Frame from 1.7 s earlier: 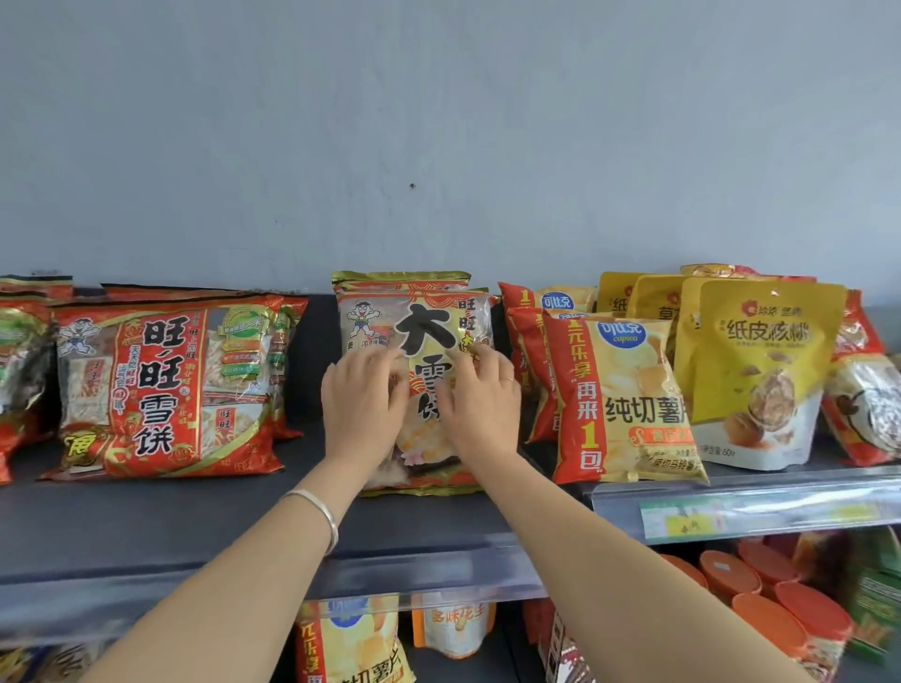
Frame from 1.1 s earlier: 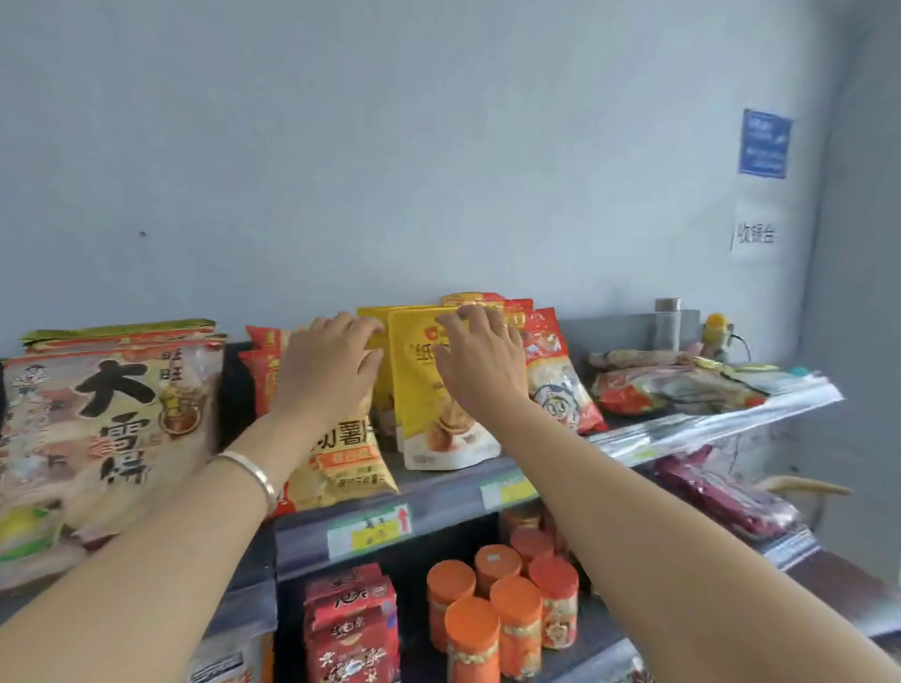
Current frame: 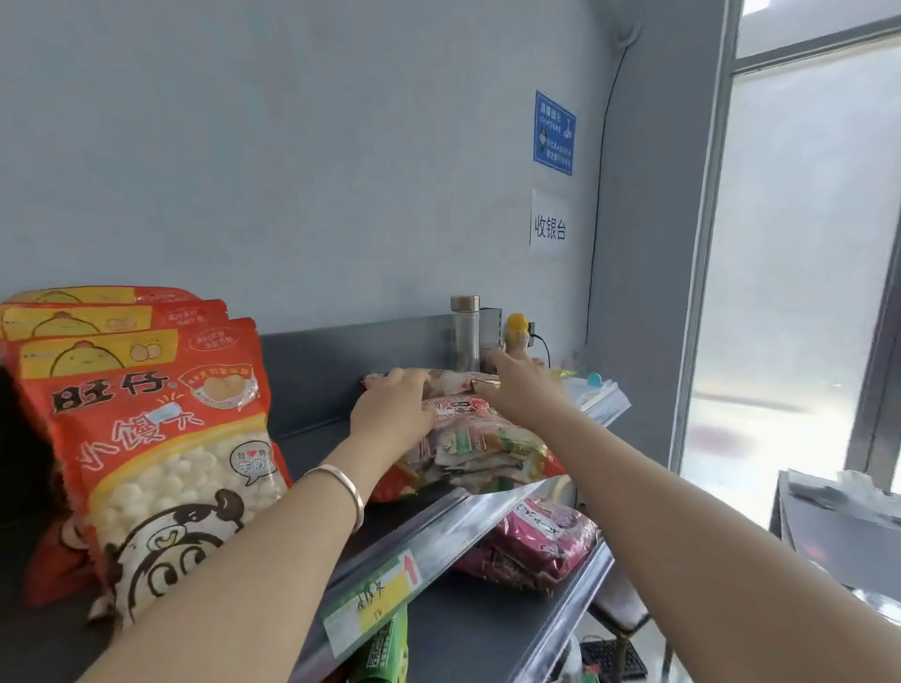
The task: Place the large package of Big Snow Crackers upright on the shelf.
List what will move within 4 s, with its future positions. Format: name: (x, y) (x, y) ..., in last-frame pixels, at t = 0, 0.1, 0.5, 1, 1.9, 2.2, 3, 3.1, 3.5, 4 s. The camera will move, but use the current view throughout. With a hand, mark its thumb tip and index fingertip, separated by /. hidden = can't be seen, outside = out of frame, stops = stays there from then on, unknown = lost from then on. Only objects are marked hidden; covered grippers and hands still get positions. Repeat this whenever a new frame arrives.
large Big Snow Crackers package: (443, 382) (443, 382) (419, 382) (431, 358) (419, 316) (444, 326) outside outside hidden hidden
left hand: (429, 401)/(426, 375) (426, 397)/(422, 373) (425, 403)/(411, 386) (423, 384)/(400, 324) (396, 285)/(428, 303) (432, 312)/(417, 315) unknown
right hand: (481, 384)/(486, 362) (469, 384)/(475, 362) (454, 387)/(459, 388) (481, 320)/(467, 320) (423, 313)/(437, 319) (473, 326)/(486, 324) outside outside unknown

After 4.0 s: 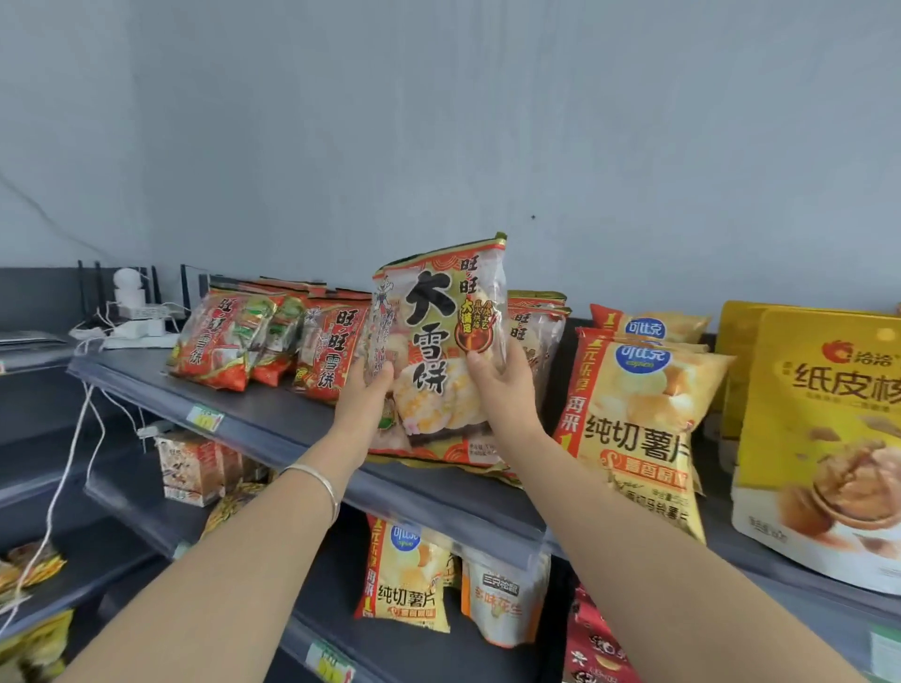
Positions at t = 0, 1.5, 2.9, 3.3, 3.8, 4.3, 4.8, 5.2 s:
large Big Snow Crackers package: (438, 342) (461, 397) hidden hidden hidden hidden hidden hidden
left hand: (387, 357)/(364, 349) (456, 391)/(457, 364) outside outside outside outside outside outside
right hand: (468, 352)/(494, 328) (479, 404)/(490, 374) unknown

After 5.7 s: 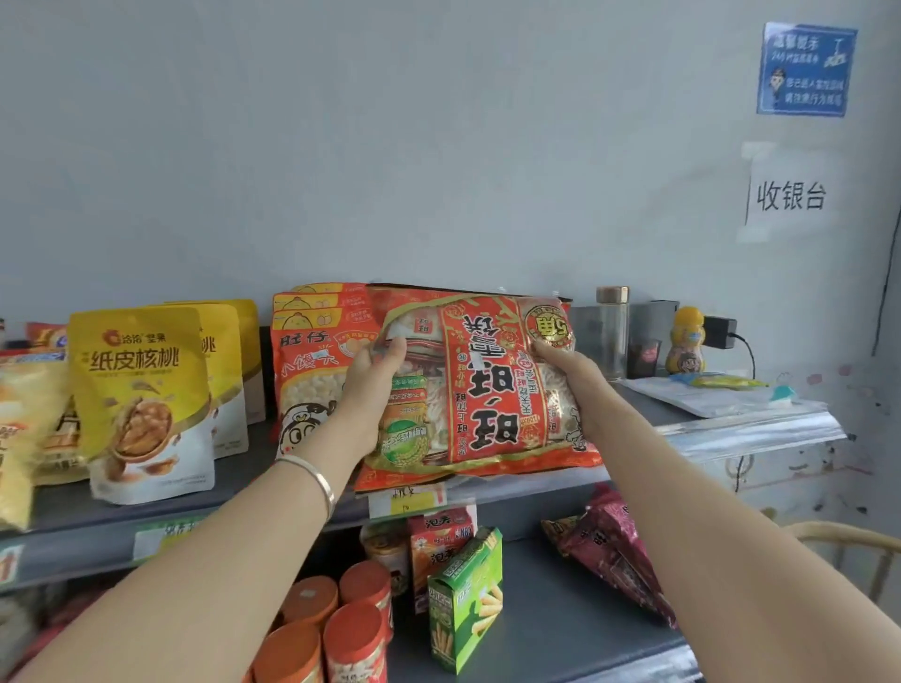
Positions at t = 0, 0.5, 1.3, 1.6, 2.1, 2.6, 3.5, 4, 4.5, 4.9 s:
red Want Want snow cracker bag: (479, 384) (288, 301) outside outside outside outside outside outside outside outside
left hand: (404, 330)/(407, 345) (174, 341)/(235, 358) outside outside outside outside outside outside outside outside
right hand: (525, 349)/(521, 362) (353, 291)/(385, 321) outside outside outside outside outside outside outside outside

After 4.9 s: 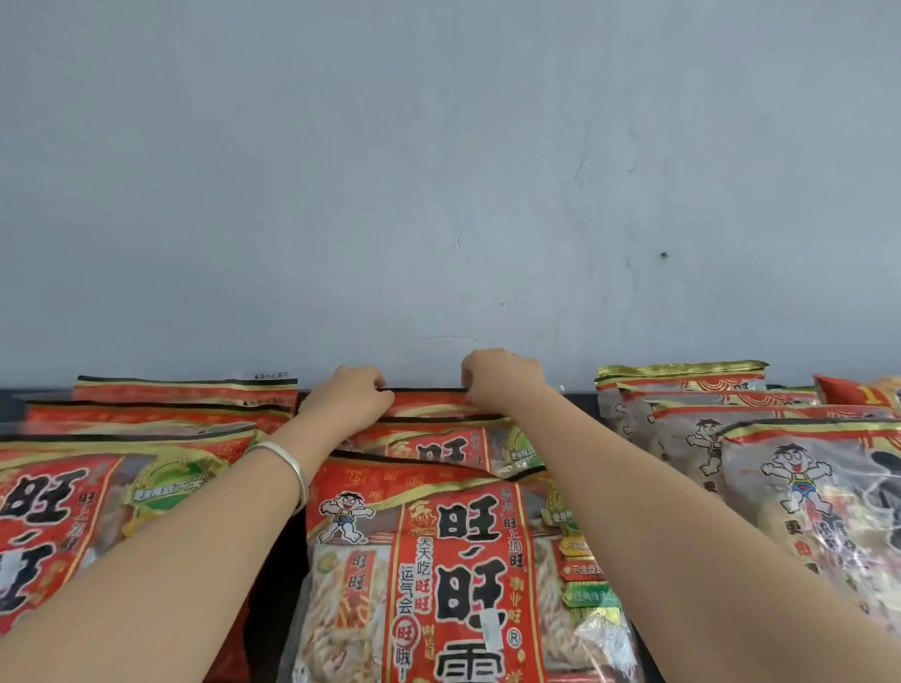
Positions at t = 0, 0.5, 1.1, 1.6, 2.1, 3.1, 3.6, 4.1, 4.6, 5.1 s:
red Want Want snow cracker bag: (465, 599) (465, 599) (465, 599) (465, 599) (465, 599) (482, 646) (473, 640) (476, 632) (494, 604) (494, 604)
red Want Want snow cracker bag: (436, 444) (436, 444) (436, 444) (434, 454) (452, 451) (463, 432) stops
red Want Want snow cracker bag: (427, 403) (445, 398) (418, 403) (479, 396) stops
red Want Want snow cracker bag: (186, 391) (186, 391) (186, 391) (186, 391) (186, 391) (186, 391) (186, 391) (186, 391) (186, 391) (147, 395)
left hand: (389, 389)/(384, 378) (397, 377)/(400, 390) (379, 354)/(388, 360) (358, 418)/(308, 405) (392, 436)/(340, 410) (427, 593)/(308, 504) (517, 590)/(468, 497) (522, 583)/(470, 511) (271, 487)/(251, 427) (83, 398)/(96, 373)
right hand: (484, 382)/(469, 382) (510, 376)/(492, 378) (436, 389)/(460, 410) (481, 419)/(473, 434) (499, 413)/(482, 413) (501, 457)/(482, 444) (495, 451)/(472, 428) (469, 434)/(453, 405) (319, 433)/(312, 406) (209, 380)/(200, 369)

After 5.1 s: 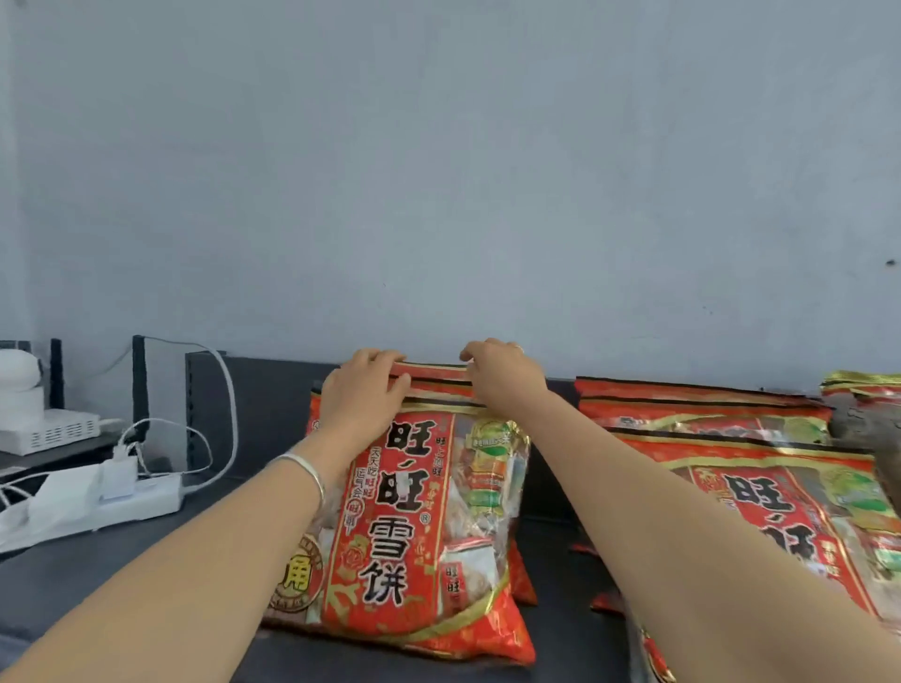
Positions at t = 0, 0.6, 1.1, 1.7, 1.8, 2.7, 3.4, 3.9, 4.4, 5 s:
red Want Want snow cracker bag: (401, 521) (401, 521) (401, 521) (401, 521) (401, 521) (434, 538) (427, 531) (459, 495) stops
red Want Want snow cracker bag: (429, 372) (447, 375) (462, 372) (436, 375) (433, 373) (474, 372) stops
left hand: (406, 370)/(400, 352) (434, 377)/(429, 368) (440, 373)/(432, 381) (409, 353)/(403, 355) (386, 354)/(378, 353) (367, 426)/(355, 436) (431, 549)/(416, 484) (477, 526)/(477, 478) outside outside
right hand: (480, 362)/(463, 354) (472, 365)/(471, 357) (510, 366)/(495, 355) (452, 354)/(450, 357) (434, 369)/(435, 367) (416, 399)/(437, 393) (441, 531)/(459, 467) (480, 560)/(482, 494) outside outside

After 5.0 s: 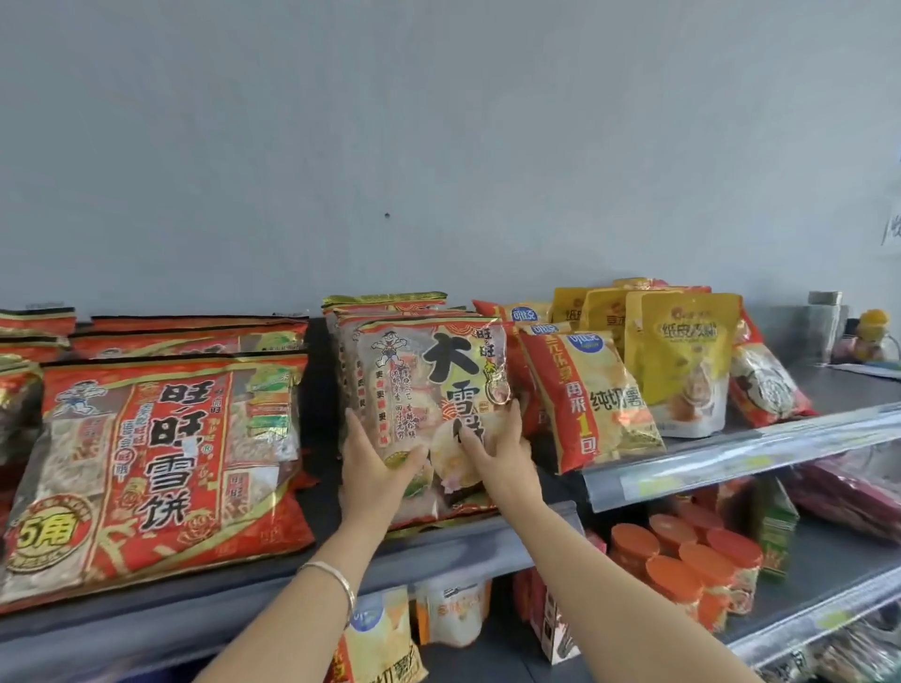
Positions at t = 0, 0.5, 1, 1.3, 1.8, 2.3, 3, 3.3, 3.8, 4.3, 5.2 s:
large Big Snow Crackers package: (434, 415) (424, 420) (432, 424) (432, 424) (432, 424) (432, 424) (424, 431) (430, 422) (418, 424) (412, 429) (412, 429)
left hand: (427, 446)/(347, 404) (402, 426)/(351, 405) (342, 308)/(325, 291) (343, 271)/(340, 271) (367, 282)/(367, 301) (360, 268)/(364, 282) (418, 367)/(391, 321) (455, 452)/(412, 384) (449, 443)/(418, 389) (592, 412)/(535, 365) (631, 401)/(597, 348)
right hand: (461, 426)/(513, 397) (464, 433)/(500, 395) (445, 312)/(440, 298) (427, 289)/(409, 287) (393, 316)/(395, 322) (385, 309)/(384, 312) (438, 344)/(460, 311) (453, 380)/(500, 373) (449, 383)/(490, 362) (581, 354)/(600, 329) (632, 372)/(632, 336)

